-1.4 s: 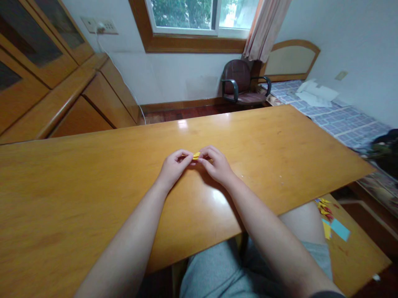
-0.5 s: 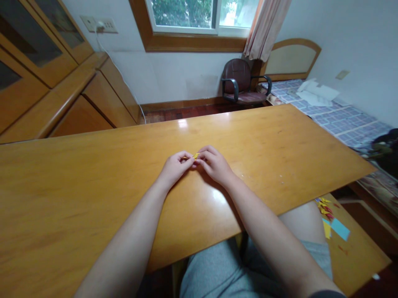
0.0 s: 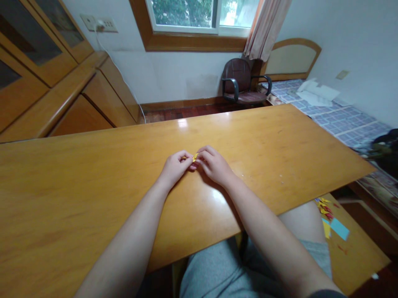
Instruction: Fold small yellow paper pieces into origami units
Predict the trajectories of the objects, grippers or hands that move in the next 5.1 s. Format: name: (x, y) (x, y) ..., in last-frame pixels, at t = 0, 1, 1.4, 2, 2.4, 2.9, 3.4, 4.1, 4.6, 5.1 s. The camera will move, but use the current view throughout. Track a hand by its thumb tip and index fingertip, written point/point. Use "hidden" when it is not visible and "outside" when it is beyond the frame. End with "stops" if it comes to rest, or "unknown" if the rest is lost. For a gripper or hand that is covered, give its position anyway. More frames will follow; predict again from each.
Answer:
left hand: (196, 159)/(192, 162) (199, 160)/(194, 161) (196, 156)/(192, 159) (197, 157)/(192, 160) (199, 159)/(195, 154) (194, 157)/(194, 153) (199, 160)/(195, 153) (194, 159)/(193, 153) (198, 160)/(197, 155) (196, 157)/(190, 151)
right hand: (198, 161)/(196, 161) (200, 159)/(201, 162) (200, 156)/(202, 155) (200, 157)/(201, 149) (199, 157)/(200, 152) (199, 156)/(200, 153) (199, 156)/(200, 153) (203, 155)/(203, 151) (198, 158)/(199, 152) (199, 158)/(198, 151)

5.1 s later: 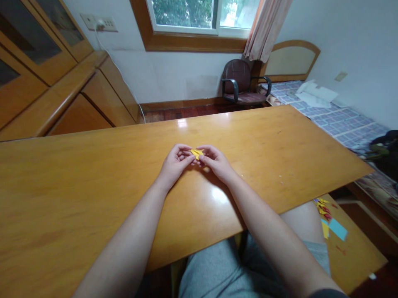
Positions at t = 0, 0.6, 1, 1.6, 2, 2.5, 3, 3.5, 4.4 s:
left hand: (195, 157)/(189, 151) (194, 156)/(191, 150) (194, 156)/(192, 152) (195, 156)/(192, 154) (195, 156)/(193, 155) (195, 158)/(195, 154) (195, 158)/(196, 157) (196, 157)/(192, 156) (194, 161)/(195, 160)
right hand: (199, 158)/(198, 151) (199, 157)/(199, 153) (199, 157)/(198, 154) (198, 158)/(198, 156) (196, 158)/(197, 158) (198, 157)/(199, 158) (199, 158)/(199, 159) stops

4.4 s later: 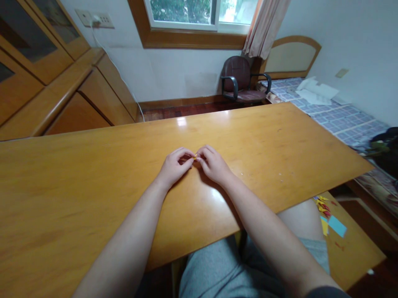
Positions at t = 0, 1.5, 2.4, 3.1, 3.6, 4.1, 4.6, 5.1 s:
left hand: (194, 160)/(195, 159) (194, 156)/(189, 155) (196, 157)/(189, 156) (194, 156)/(187, 153) (195, 156)/(190, 153) stops
right hand: (198, 159)/(198, 161) (198, 156)/(200, 146) (198, 155)/(201, 148) (198, 154)/(201, 146) (198, 156)/(200, 147) (195, 159)/(196, 155) (195, 159)/(197, 161) (194, 160)/(195, 160)

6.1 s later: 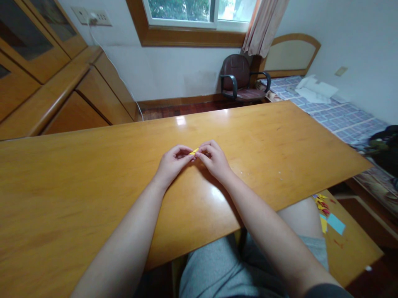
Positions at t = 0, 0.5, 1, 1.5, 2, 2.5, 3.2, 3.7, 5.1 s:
right hand: (196, 154)/(198, 156) (197, 154)/(197, 156) (197, 154)/(198, 155) (197, 153)/(199, 155) (196, 154)/(198, 155) (194, 157)/(199, 142) (196, 154)/(199, 147) (196, 157)/(198, 147) (199, 152)/(202, 144)

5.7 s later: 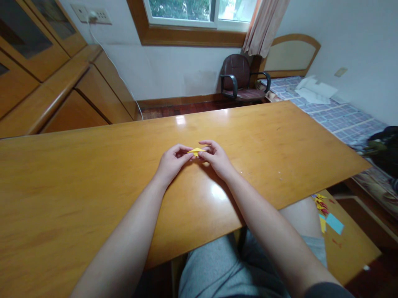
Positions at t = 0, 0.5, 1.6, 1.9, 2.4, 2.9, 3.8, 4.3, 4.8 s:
right hand: (199, 154)/(200, 144) (195, 157)/(197, 147) (199, 153)/(200, 147) (200, 151)/(201, 145) (196, 156)/(198, 149) (196, 156)/(198, 153) (198, 153)/(200, 154) (197, 154)/(200, 154) (198, 152)/(201, 151)

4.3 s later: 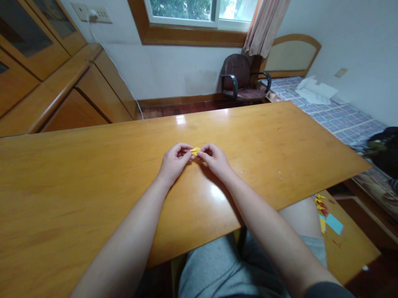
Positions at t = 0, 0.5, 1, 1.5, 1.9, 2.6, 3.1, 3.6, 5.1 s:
right hand: (198, 153)/(200, 154) (199, 152)/(202, 150) (196, 156)/(200, 147) (197, 154)/(200, 145) (199, 152)/(201, 146) (196, 154)/(200, 144) (199, 151)/(203, 144) (198, 153)/(202, 145) (199, 151)/(198, 151)

